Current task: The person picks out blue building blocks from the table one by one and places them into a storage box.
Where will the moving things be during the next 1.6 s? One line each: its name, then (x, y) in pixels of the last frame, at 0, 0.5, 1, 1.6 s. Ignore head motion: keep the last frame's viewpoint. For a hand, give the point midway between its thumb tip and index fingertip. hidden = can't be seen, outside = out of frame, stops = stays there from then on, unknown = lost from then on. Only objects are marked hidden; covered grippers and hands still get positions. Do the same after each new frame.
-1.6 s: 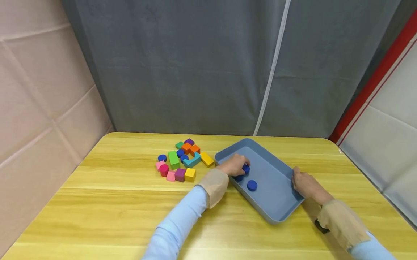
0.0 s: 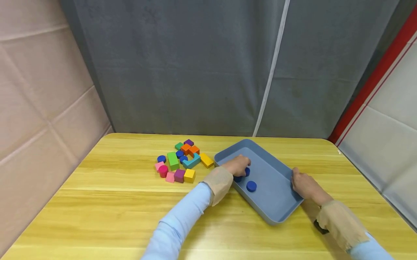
left hand: (249, 171) (248, 169) (241, 164) (230, 159)

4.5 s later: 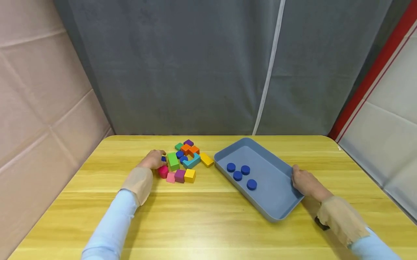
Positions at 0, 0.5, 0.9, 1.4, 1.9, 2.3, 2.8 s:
blue round block: (164, 159) (162, 160) (162, 159) (162, 158) (162, 155) (167, 152) (175, 150)
left hand: (165, 159) (160, 162) (163, 161) (162, 160) (163, 156) (169, 152) (177, 151)

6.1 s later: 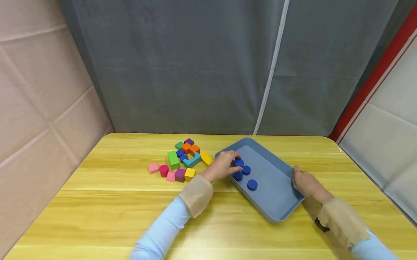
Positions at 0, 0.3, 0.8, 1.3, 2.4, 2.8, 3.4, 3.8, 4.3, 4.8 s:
blue round block: (238, 162) (244, 164) (250, 167) (252, 171) (265, 176) (263, 180) stops
left hand: (243, 165) (248, 166) (254, 169) (257, 172) (266, 177) (263, 181) (267, 181) (261, 177) (250, 167) (232, 161)

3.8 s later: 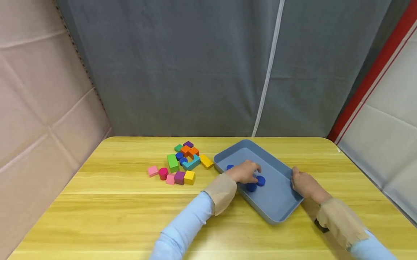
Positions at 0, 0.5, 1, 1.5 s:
left hand: (260, 178) (249, 169) (230, 163) (216, 161)

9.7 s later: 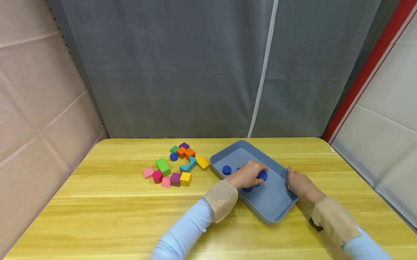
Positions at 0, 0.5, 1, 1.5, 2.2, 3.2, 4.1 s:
blue round block: (262, 175) (268, 178) (271, 186) (271, 193) stops
left hand: (268, 176) (273, 181) (274, 189) (272, 195) (273, 195) (254, 181) (224, 166)

